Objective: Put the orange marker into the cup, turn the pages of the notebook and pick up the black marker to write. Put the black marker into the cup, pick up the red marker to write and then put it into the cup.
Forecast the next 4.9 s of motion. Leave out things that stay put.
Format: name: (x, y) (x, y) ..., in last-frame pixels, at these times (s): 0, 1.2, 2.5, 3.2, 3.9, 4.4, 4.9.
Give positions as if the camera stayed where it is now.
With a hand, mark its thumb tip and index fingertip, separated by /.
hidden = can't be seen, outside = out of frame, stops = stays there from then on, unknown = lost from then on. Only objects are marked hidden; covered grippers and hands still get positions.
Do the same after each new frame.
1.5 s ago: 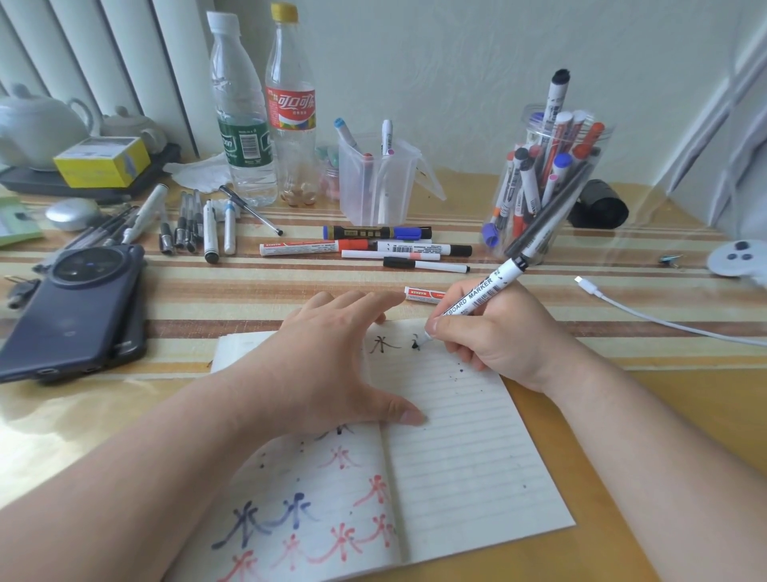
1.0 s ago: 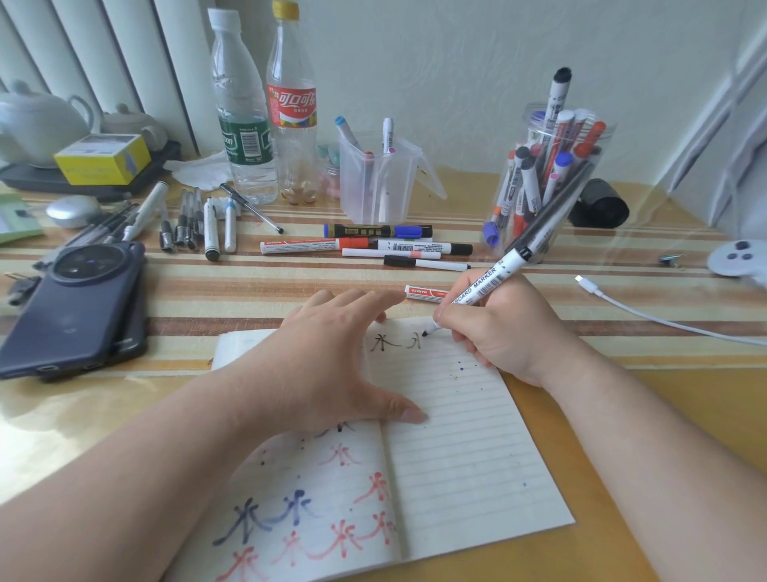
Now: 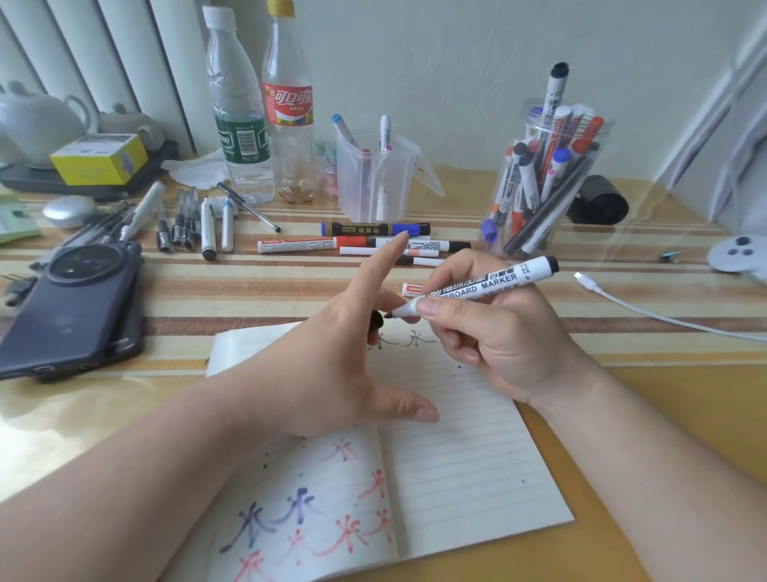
black whiteboard marker with white barrel: (475, 288) (404, 320) outside (595, 38) (571, 107) stops
red marker with white barrel: (415, 290) (415, 290) (415, 290) (415, 290) (430, 272) (464, 285) (530, 267)
left hand: (437, 425)/(406, 232) (391, 269)/(367, 320) (439, 380)/(400, 291) (441, 389)/(409, 303) (455, 337)/(414, 308) (420, 310)/(427, 324) (453, 414)/(426, 276)
right hand: (423, 302)/(427, 295) (418, 291)/(425, 324) outside (536, 119)/(534, 89) (398, 305)/(405, 308) (418, 294)/(424, 303) (511, 265)/(494, 279)

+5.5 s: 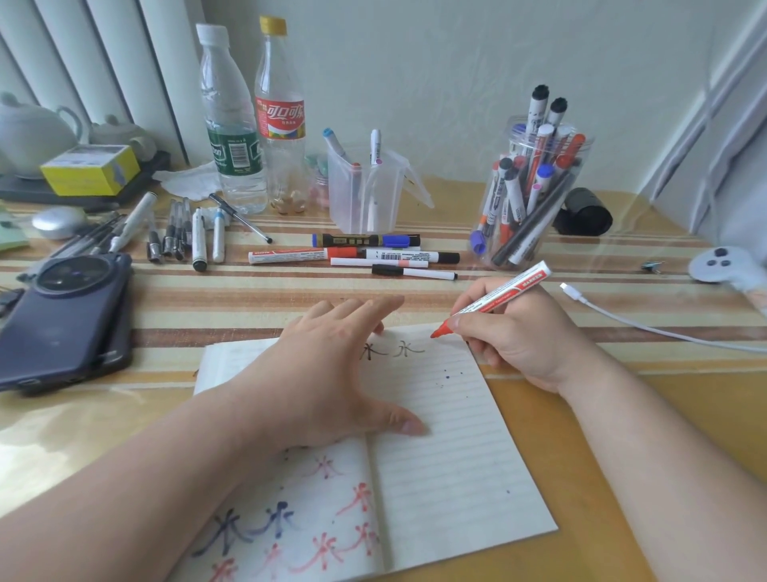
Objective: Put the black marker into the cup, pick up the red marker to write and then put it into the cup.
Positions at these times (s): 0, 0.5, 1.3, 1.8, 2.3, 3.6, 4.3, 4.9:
red marker with white barrel: (494, 299) (492, 300) (489, 305) (493, 301) (510, 284) (438, 308) (396, 328) (457, 231)
left hand: (431, 435)/(410, 287) (430, 436)/(409, 289) (430, 436)/(410, 289) (431, 436)/(410, 291) (433, 438)/(406, 260) (406, 323)/(404, 320) (367, 277)/(337, 342) (415, 374)/(400, 285)
right hand: (451, 320)/(458, 321) (453, 323)/(462, 329) (447, 331)/(454, 334) (455, 321)/(462, 327) (462, 307)/(474, 310) (425, 326)/(416, 310) (418, 302)/(429, 318) (471, 199)/(479, 159)

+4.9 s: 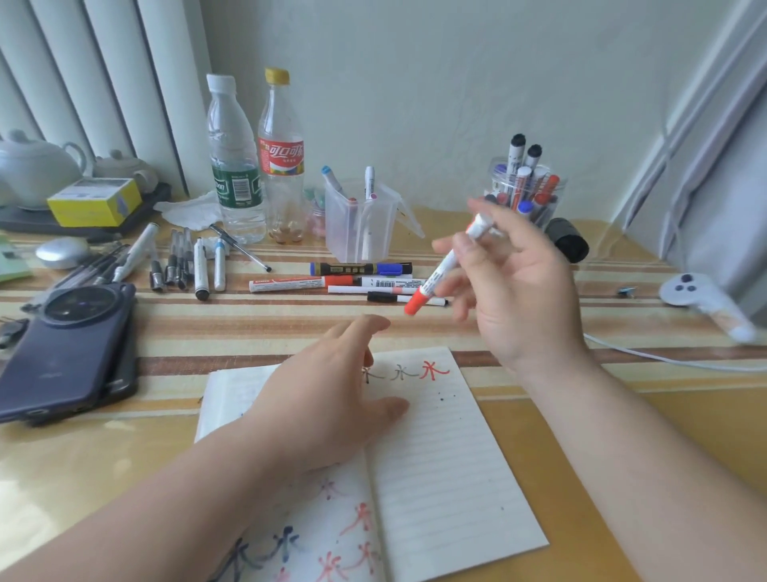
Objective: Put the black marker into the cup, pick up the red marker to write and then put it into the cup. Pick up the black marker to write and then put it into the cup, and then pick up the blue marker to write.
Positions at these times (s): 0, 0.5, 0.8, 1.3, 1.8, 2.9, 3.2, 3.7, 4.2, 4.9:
red marker with white barrel: (448, 264) (554, 103) (536, 126) (530, 124) hidden hidden hidden hidden hidden hidden
black whiteboard marker with white barrel: (395, 282) (395, 282) (395, 282) (395, 282) (395, 282) (427, 264) (421, 332) (425, 327) (489, 299) (428, 344)
left hand: (412, 397)/(396, 313) (411, 398)/(398, 329) (412, 398)/(398, 332) (412, 397)/(398, 332) (412, 397)/(399, 334) (398, 370)/(388, 337) (420, 371)/(399, 327) (402, 351)/(392, 354) (402, 436)/(379, 333) (403, 435)/(382, 358)
right hand: (459, 237)/(466, 202) (582, 79)/(595, 21) (548, 110)/(545, 65) (545, 99)/(543, 62) (547, 157)/(544, 189) (454, 289)/(455, 281) (380, 363)/(391, 362) (410, 320)/(415, 339) (497, 295)/(465, 291) (393, 373)/(397, 372)

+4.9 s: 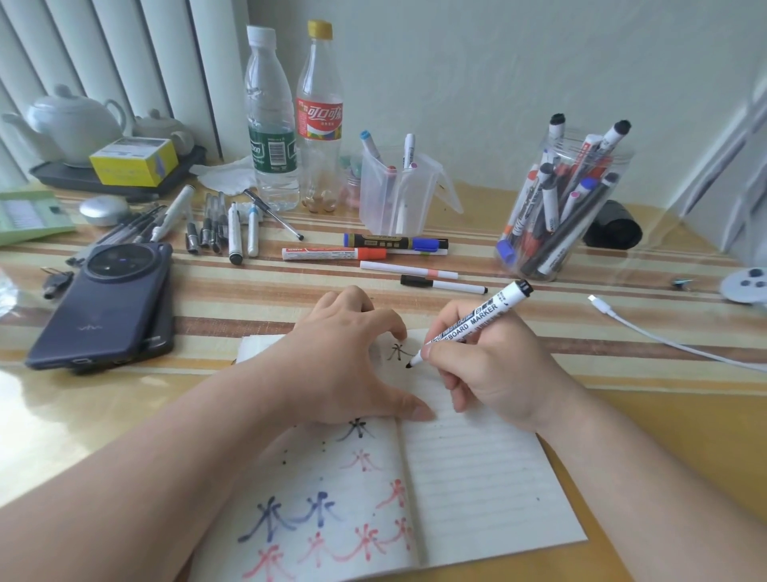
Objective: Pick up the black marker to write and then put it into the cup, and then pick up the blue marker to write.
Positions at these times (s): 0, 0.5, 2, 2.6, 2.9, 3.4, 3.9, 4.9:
black whiteboard marker with white barrel: (471, 323) (464, 331) (470, 330) (495, 315) (517, 305) (490, 326) (471, 318) (452, 282)
left hand: (437, 415)/(417, 335) (436, 416)/(415, 333) (439, 433)/(412, 326) (444, 438)/(433, 292) (456, 434)/(438, 255) (441, 371)/(450, 273) (427, 343)/(433, 310) (406, 286)/(404, 324)
right hand: (429, 350)/(434, 350) (423, 357)/(434, 359) (423, 350)/(437, 358) (457, 344)/(465, 347) (456, 322)/(460, 313) (437, 338)/(423, 325) (469, 307)/(476, 316) (443, 289)/(433, 288)

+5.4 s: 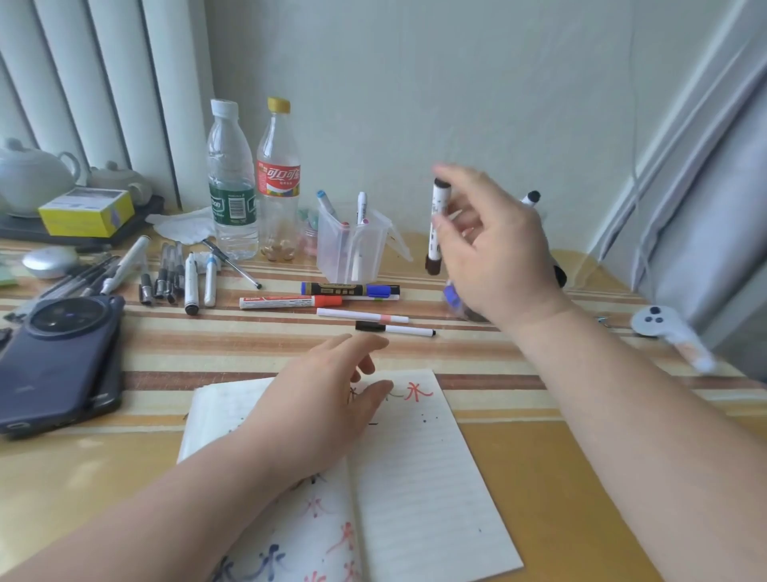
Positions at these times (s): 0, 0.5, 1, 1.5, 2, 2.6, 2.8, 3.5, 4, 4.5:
black whiteboard marker with white barrel: (437, 226) (498, 197) stops
blue marker with black and gold barrel: (350, 289) (350, 289) (350, 289) (344, 289) (432, 348) (420, 350) (438, 343) (447, 369) (439, 374) (439, 380)
left hand: (393, 377)/(393, 333) (378, 367)/(378, 342) (370, 362)/(371, 342) (359, 356)/(362, 343) (408, 384)/(398, 347) (393, 371)/(397, 372) (403, 366)/(405, 347) (399, 487)/(396, 345) (402, 492)/(403, 350) (402, 491)/(402, 349)
right hand: (441, 212)/(434, 168) (511, 183)/(506, 167) (437, 250)/(425, 228) (378, 287)/(364, 291) (397, 351)/(391, 354) (396, 351)/(396, 362) (420, 337)/(421, 347) (409, 389)/(407, 390) (406, 389)/(413, 395) (405, 399)/(416, 405)

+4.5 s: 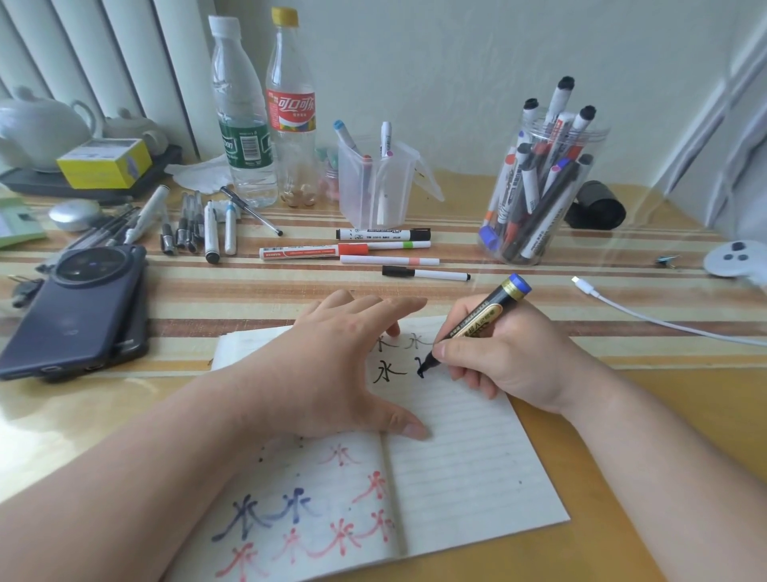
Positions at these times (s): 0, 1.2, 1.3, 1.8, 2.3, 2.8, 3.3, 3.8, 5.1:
blue marker with black and gold barrel: (475, 323) (479, 317) (478, 320) (495, 310) (494, 304) (463, 299) (429, 328) (431, 315) (567, 87)
left hand: (433, 440)/(432, 291) (434, 442)/(432, 292) (435, 441)/(432, 292) (436, 445)/(436, 266) (445, 432)/(431, 245) (412, 320)/(415, 269) (425, 310)/(406, 337) (401, 283)/(400, 304) (425, 320)/(421, 301)
right hand: (437, 344)/(448, 351) (440, 337)/(453, 343) (438, 339)/(450, 344) (453, 332)/(471, 339) (447, 317)/(440, 311) (474, 281)/(414, 288) (425, 342)/(418, 328) (432, 313)/(438, 300) (580, 100)/(571, 78)

